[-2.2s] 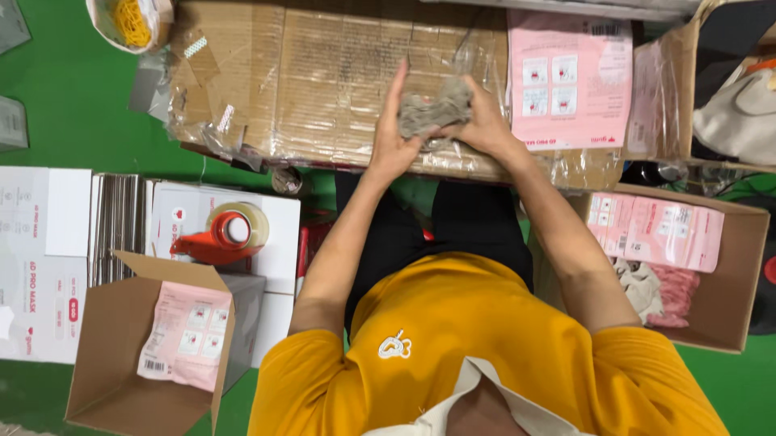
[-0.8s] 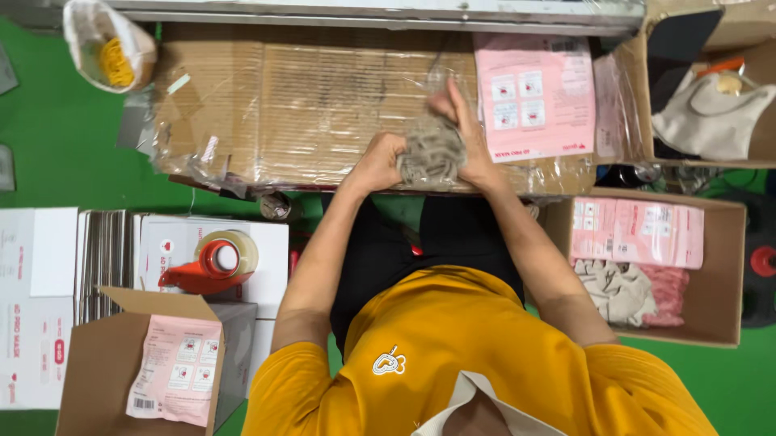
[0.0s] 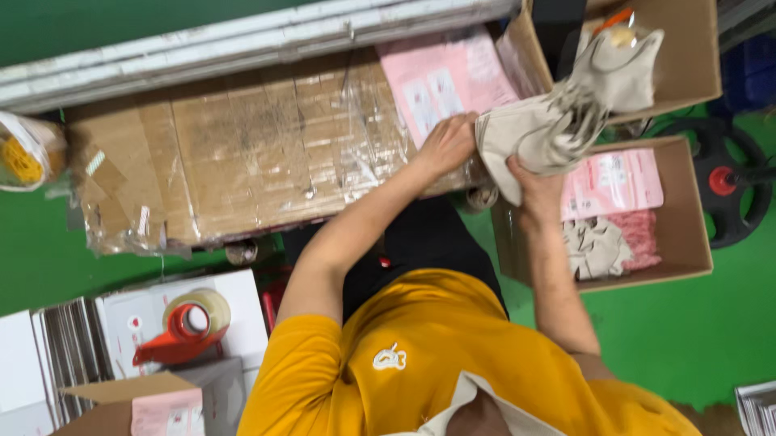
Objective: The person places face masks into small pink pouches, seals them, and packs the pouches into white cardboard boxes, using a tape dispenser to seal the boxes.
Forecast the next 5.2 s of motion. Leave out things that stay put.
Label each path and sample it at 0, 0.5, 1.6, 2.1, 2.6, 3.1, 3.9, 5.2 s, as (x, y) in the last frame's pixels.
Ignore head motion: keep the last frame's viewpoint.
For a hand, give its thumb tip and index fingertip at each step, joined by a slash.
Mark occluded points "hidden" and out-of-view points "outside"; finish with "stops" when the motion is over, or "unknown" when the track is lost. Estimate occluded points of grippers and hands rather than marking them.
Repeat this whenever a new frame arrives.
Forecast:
stack of beige face masks: (540, 136) (472, 134) hidden hidden hidden hidden hidden hidden
pink mask pouch: (446, 85) (461, 123) (444, 143) (341, 111) (183, 206) (192, 116) stops
bundle of pink pouches: (618, 180) (618, 180) (618, 180) (618, 180) (618, 180) (618, 180) (618, 180) (671, 252)
left hand: (473, 133)/(473, 128) (480, 134)/(455, 62) (422, 149)/(414, 143) (229, 148)/(232, 124) (191, 288)/(140, 289) (337, 177)/(308, 148) (453, 132)/(442, 87) (408, 135)/(407, 95)
right hand: (505, 161)/(537, 122) (481, 141)/(497, 113) (432, 153)/(440, 153) (328, 187)/(327, 120) (203, 220)/(203, 170) (443, 216)/(446, 209) (559, 254)/(559, 252) (656, 248)/(654, 249)

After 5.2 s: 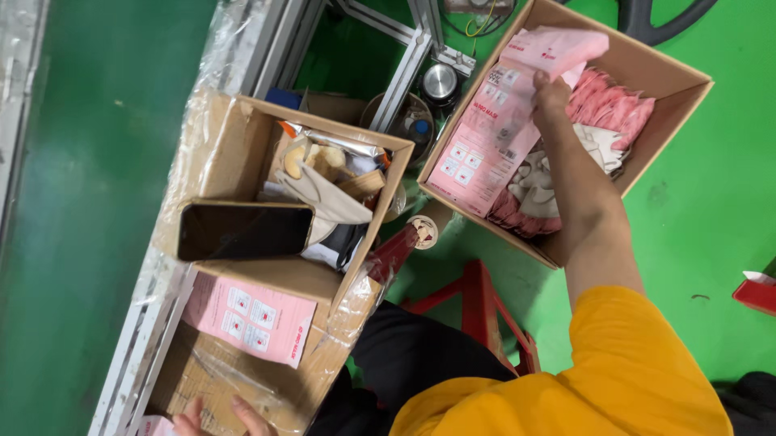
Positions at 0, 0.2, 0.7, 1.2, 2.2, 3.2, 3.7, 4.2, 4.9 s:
bundle of pink pouches: (540, 73) (519, 74) (414, 360) (301, 421) (276, 286) (233, 328) (218, 341) stops
yellow rubber band: hidden hidden (380, 386) outside (233, 387) (226, 418) (224, 428) hidden hidden
left hand: (229, 402)/(176, 419) (278, 408)/(238, 397) (306, 380)/(346, 315) outside (237, 351)/(218, 327) (244, 386)/(203, 405) (212, 419)/(215, 390) outside outside
right hand: (536, 61)/(537, 61) (525, 86)/(525, 88) (474, 419)/(418, 429) outside (192, 383)/(209, 373) (201, 288)/(193, 271) outside outside (212, 406)/(196, 407)

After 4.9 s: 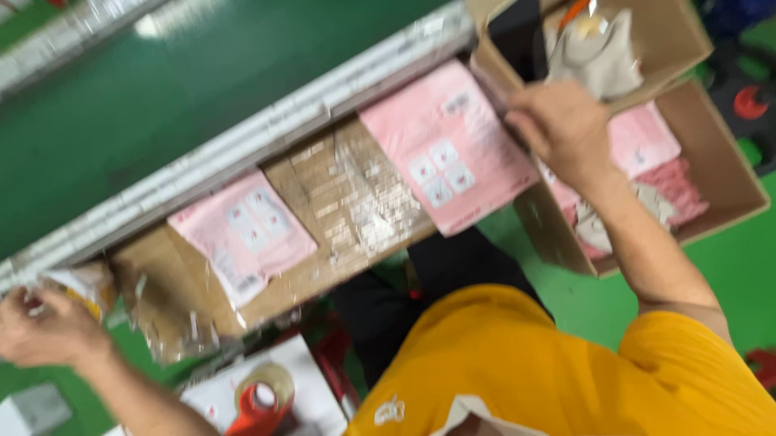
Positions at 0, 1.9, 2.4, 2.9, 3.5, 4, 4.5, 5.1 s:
stack of beige face masks: hidden hidden outside (292, 219) (302, 220) (439, 121) (505, 150) (489, 126)
pink mask pouch: hidden hidden hidden hidden hidden (379, 137) (412, 112) (414, 102)
left hand: (49, 290)/(43, 294) (379, 179)/(361, 152) (320, 162)/(248, 124) (326, 230)/(259, 193) (327, 232)/(295, 208) (398, 169)/(374, 154) (455, 153)/(449, 149) (423, 124)/(422, 115)

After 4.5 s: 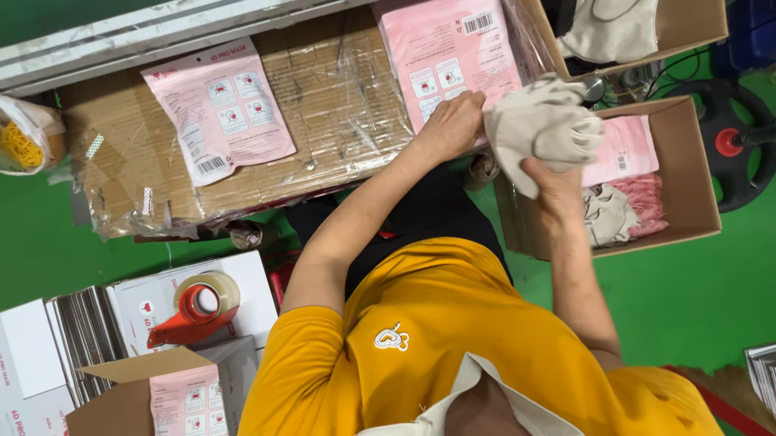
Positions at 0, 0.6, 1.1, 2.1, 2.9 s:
stack of beige face masks: (542, 131) (548, 92) (452, 84) hidden hidden
pink mask pouch: (449, 67) (467, 49) (455, 147) (366, 148) (302, 139)
left hand: (480, 123)/(475, 119) (468, 77)/(471, 66) (420, 103)/(390, 26) (370, 135)/(359, 93) (243, 90)/(256, 85)
right hand: (522, 163)/(543, 125) (527, 103)/(556, 78) (500, 111)/(489, 87) (394, 118)/(386, 119) (332, 140)/(323, 22)

